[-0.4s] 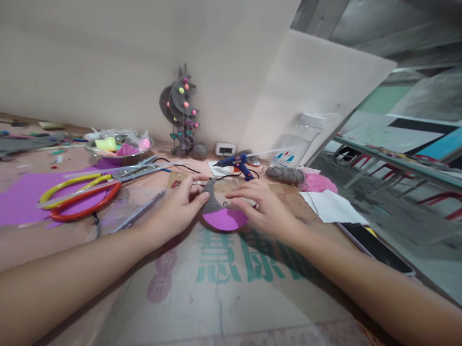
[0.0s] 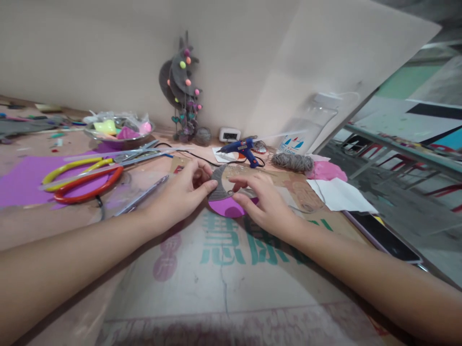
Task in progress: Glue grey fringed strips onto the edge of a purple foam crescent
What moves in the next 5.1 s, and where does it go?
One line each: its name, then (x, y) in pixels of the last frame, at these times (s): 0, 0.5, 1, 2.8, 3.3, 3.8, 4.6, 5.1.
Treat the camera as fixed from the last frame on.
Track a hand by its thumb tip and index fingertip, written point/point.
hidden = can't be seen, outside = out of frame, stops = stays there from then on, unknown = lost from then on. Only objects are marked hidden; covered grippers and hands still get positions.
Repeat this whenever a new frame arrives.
purple foam crescent partly wrapped in grey yarn: (221, 200) (228, 191) (231, 192) (226, 194) (219, 200) (221, 195) (221, 200) (220, 199)
grey yarn strand: (269, 199) (298, 208) (305, 209) hidden hidden (232, 186) (235, 189) (234, 191)
left hand: (215, 181)/(211, 175) (214, 172)/(219, 174) (219, 189)/(229, 178) (214, 174)/(212, 183) (215, 179)/(210, 189) (212, 171)/(210, 181) (214, 177)/(210, 185) (214, 176)/(210, 185)
right hand: (231, 197)/(228, 183) (236, 187)/(238, 196) (238, 185)/(240, 195) (279, 208)/(264, 186) (231, 194)/(225, 185) (243, 179)/(238, 168) (241, 191)/(243, 174) (238, 182)/(236, 177)

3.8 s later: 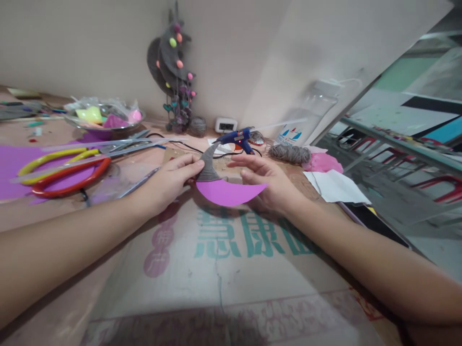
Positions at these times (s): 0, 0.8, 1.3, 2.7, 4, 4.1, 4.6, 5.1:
purple foam crescent partly wrapped in grey yarn: (217, 187) (216, 192) (215, 192) (217, 172) (223, 187) stops
grey yarn strand: (228, 178) (231, 181) (230, 182) hidden (217, 200) (217, 200) (216, 202) (214, 198)
left hand: (207, 162)/(204, 172) (209, 168)/(204, 177) (209, 167)/(204, 177) (202, 156)/(202, 161) (215, 172)/(211, 189) (216, 173)/(212, 190) (214, 179)/(213, 188) (212, 178)/(209, 187)
right hand: (240, 170)/(234, 158) (237, 183)/(240, 165) (235, 173)/(232, 168) (261, 166)/(241, 168) (230, 176)/(234, 189) stops

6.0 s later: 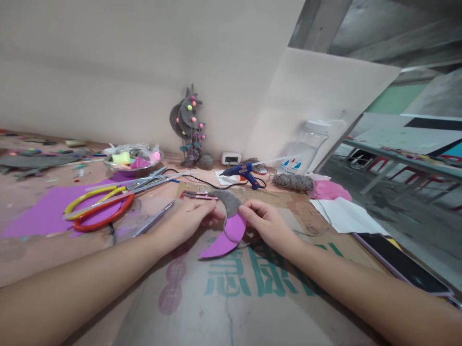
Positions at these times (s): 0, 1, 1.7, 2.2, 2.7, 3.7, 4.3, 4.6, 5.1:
purple foam crescent partly wrapped in grey yarn: (233, 220) (223, 217) (222, 220) (222, 216) (221, 219) (220, 217) stops
blue hot glue gun: (242, 170) (242, 170) (245, 168) (271, 184) (264, 219) (257, 225) (257, 224) (258, 222) (261, 219)
left hand: (218, 202)/(226, 219) (218, 201)/(210, 217) (219, 201)/(213, 215) (217, 199)/(212, 215) (215, 200)/(212, 211) stops
right hand: (238, 207)/(243, 218) (267, 194)/(268, 195) (239, 176)/(240, 180) (261, 191)/(260, 200) (250, 226)/(256, 226) (243, 233)/(252, 231) (245, 232)/(252, 231) (245, 228)/(247, 224) (248, 224)/(249, 217)

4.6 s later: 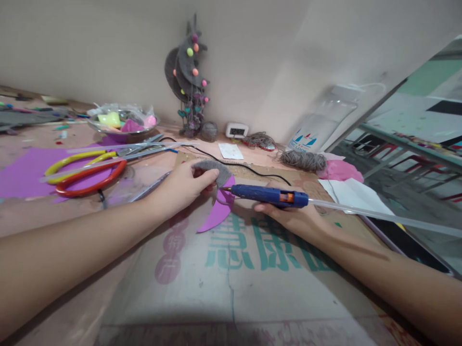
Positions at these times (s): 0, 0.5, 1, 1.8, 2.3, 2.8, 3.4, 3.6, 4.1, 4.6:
blue hot glue gun: (272, 196) (275, 193) (276, 191) (280, 184) (285, 169) (274, 143) (248, 141) stops
grey yarn strand: (223, 202) (223, 202) (223, 202) (223, 202) (223, 202) (223, 202) (223, 202) (223, 202) (223, 202) (235, 189)
right hand: (251, 203)/(254, 199) (255, 199)/(256, 192) (255, 197)/(259, 196) (260, 192)/(268, 193) (270, 174)/(275, 185) (265, 152)/(267, 157) (245, 148)/(248, 153) (249, 152)/(251, 148) (246, 190)/(251, 189) (242, 192)/(235, 186)

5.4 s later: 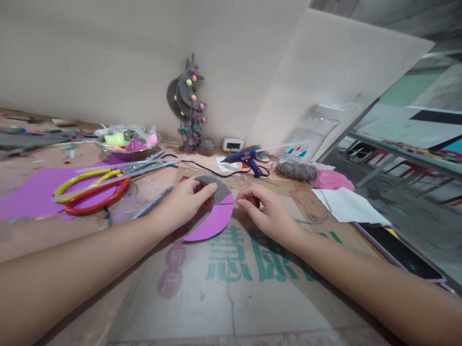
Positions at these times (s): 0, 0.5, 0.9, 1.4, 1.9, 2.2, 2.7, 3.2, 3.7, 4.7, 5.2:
purple foam crescent partly wrapped in grey yarn: (222, 205) (224, 205) (225, 207) (224, 208) (225, 213) (226, 213) (227, 215) (228, 214) stops
left hand: (218, 184)/(213, 200) (218, 186)/(213, 201) (220, 189)/(215, 195) (220, 187)/(214, 202) (222, 193)/(219, 204) (224, 194)/(219, 206) (224, 193)/(215, 208) (231, 200)/(219, 212) (228, 197)/(215, 211) (226, 193)/(213, 208) (227, 194)/(213, 207)
right hand: (239, 198)/(239, 203) (241, 195)/(243, 206) (239, 194)/(243, 204) (237, 198)/(240, 203) (237, 197)/(238, 201) (238, 197)/(239, 201) (249, 185)/(237, 185) (238, 199)/(239, 209) (239, 197)/(241, 214) (239, 194)/(239, 202) (238, 196)/(238, 203)

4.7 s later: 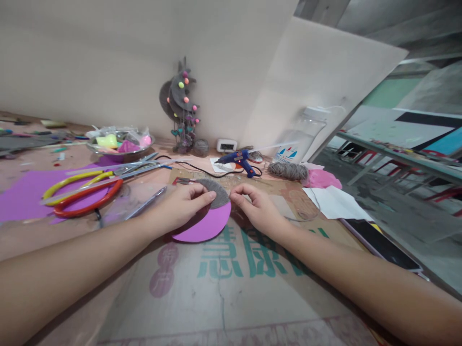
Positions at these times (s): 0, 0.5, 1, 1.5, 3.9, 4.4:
grey yarn strand: (230, 200) (230, 199) (230, 203) (230, 202) (252, 212) (252, 212)

